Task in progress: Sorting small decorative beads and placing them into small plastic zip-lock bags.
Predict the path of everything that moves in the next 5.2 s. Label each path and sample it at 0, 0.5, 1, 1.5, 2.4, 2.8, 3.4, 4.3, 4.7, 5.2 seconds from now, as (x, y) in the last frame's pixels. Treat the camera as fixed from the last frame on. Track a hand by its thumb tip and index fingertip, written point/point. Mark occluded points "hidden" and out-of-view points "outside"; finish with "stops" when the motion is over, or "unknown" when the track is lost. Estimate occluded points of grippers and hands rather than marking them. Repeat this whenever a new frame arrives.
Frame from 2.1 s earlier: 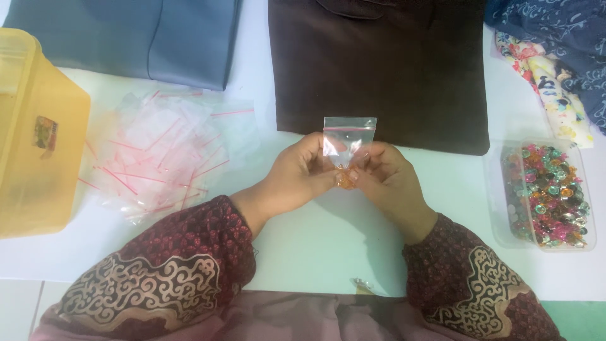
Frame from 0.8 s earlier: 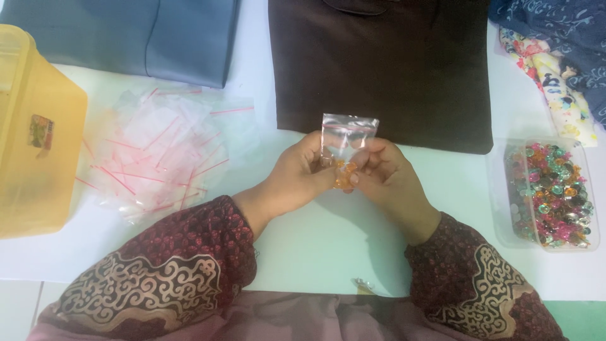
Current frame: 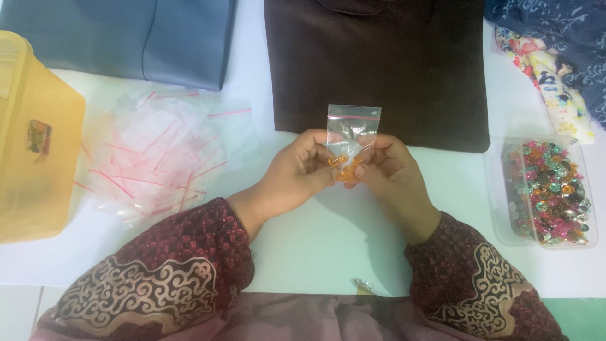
small zip-lock bag of orange beads: (351, 145) (353, 142) (357, 144) (355, 143) (346, 156) (350, 163) (348, 165) (343, 172) (342, 175) (342, 177)
left hand: (340, 173)/(349, 142) (339, 172)/(348, 139) (338, 174)/(345, 143) (340, 178)/(346, 141) (337, 166)/(339, 162) (330, 164)/(338, 160) (327, 167)/(337, 160) (326, 165)/(335, 157) (326, 163)/(336, 160) (328, 161)/(337, 161)
right hand: (357, 168)/(357, 143) (366, 165)/(363, 136) (359, 165)/(364, 137) (368, 159)/(367, 132) (352, 168)/(351, 153) (356, 166)/(354, 166) (350, 169)/(351, 168) (357, 166)/(354, 166) (360, 165)/(358, 165) (369, 160)/(363, 158)

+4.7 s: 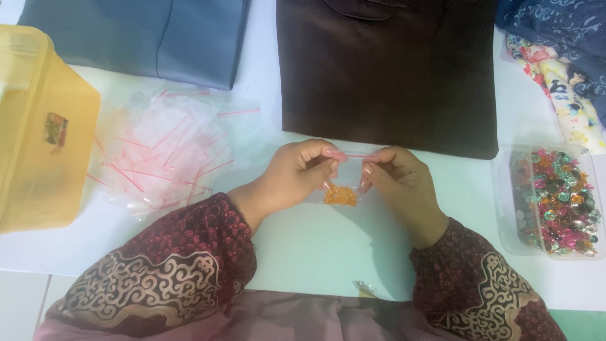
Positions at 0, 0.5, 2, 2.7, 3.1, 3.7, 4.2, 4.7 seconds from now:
small zip-lock bag of orange beads: (347, 177) (348, 178) (336, 184) outside outside outside hidden hidden
left hand: (332, 164)/(342, 161) (334, 163)/(343, 163) (335, 169)/(347, 169) outside outside outside/(14, 331) (258, 319)/(266, 302) (376, 295)/(384, 286)
right hand: (366, 168)/(364, 167) (375, 163)/(369, 161) (375, 168)/(377, 168) (5, 162)/outside outside (126, 171)/(117, 173) (345, 264)/(349, 259) (590, 251)/(595, 239)

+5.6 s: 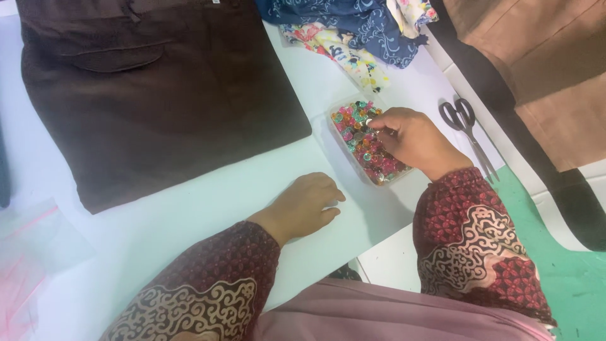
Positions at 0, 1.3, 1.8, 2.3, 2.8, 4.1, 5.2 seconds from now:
small bunch of teal beads: hidden (329, 187) (332, 192) (332, 182) (327, 181) (327, 180) (241, 217)
left hand: (337, 208)/(341, 200) (322, 166)/(341, 166) (330, 171)/(349, 174) (321, 159)/(345, 164) (315, 156)/(340, 160) (314, 153)/(339, 159) (221, 240)/(232, 230)
right hand: (381, 137)/(369, 126) (347, 138)/(336, 128) (367, 159)/(358, 156) (349, 154)/(338, 149) (348, 135)/(336, 133) (357, 163)/(347, 152) (231, 246)/(215, 206)

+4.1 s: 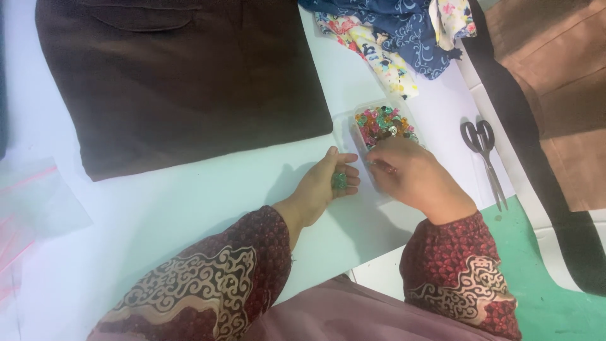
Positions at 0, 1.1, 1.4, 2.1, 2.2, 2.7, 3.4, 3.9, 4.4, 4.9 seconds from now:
small bunch of teal beads: (339, 180) (244, 205) (212, 213) (214, 215) stops
left hand: (333, 150)/(357, 160) (224, 227)/(237, 219) (176, 210)/(190, 174) (179, 211)/(181, 179) (194, 226)/(198, 192) (358, 211)/(367, 199) (355, 160)/(388, 154) (325, 147)/(356, 139) (329, 149)/(357, 144) (330, 148)/(357, 144)
right hand: (376, 168)/(368, 155) (233, 235)/(223, 190) (215, 235)/(204, 184) (211, 236)/(191, 230) (228, 241)/(206, 238) (436, 146)/(429, 137) (421, 146)/(413, 136) (382, 142)/(370, 132) (374, 144)/(365, 134) (379, 109)/(369, 105)

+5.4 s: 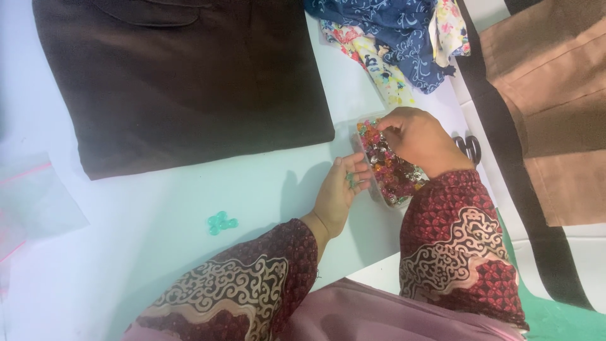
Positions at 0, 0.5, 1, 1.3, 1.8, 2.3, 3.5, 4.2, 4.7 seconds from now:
handful of teal beads: (350, 179) (354, 178) (355, 179) (355, 177) (355, 176) (353, 178) (350, 176) (339, 172) (337, 166)
left hand: (339, 158)/(364, 156) (341, 158)/(367, 155) (336, 155)/(365, 152) (336, 155)/(368, 156) (336, 156)/(367, 154) (333, 156)/(365, 155) (329, 152)/(365, 153) (321, 153)/(352, 151) (313, 152)/(348, 144)
right hand: (388, 130)/(376, 126) (402, 146)/(388, 133) (381, 159)/(370, 148) (400, 147)/(386, 139) (389, 153)/(378, 142) (401, 151)/(391, 145) (404, 141)/(398, 129) (363, 101)/(358, 95) (347, 93)/(341, 92)

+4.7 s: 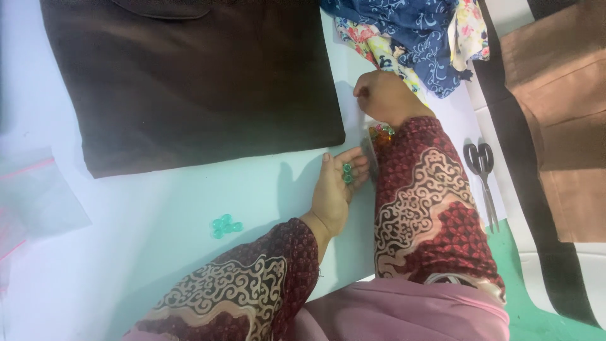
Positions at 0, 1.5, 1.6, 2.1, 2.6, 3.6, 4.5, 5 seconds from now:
handful of teal beads: (347, 172) (363, 178) (364, 179) (362, 176) (363, 174) (279, 196) (227, 205) (221, 204)
left hand: (324, 156)/(360, 150) (340, 156)/(377, 153) (340, 156)/(378, 154) (338, 154)/(375, 151) (342, 150)/(377, 148) (270, 188)/(287, 150) (211, 199)/(242, 164) (196, 200)/(234, 171)
right hand: (362, 96)/(356, 95) (416, 141)/(405, 134) (412, 139)/(402, 135) (403, 157)/(396, 146) (375, 185)/(371, 169) (283, 203)/(270, 182) (233, 195)/(227, 192) (262, 180)/(253, 184)

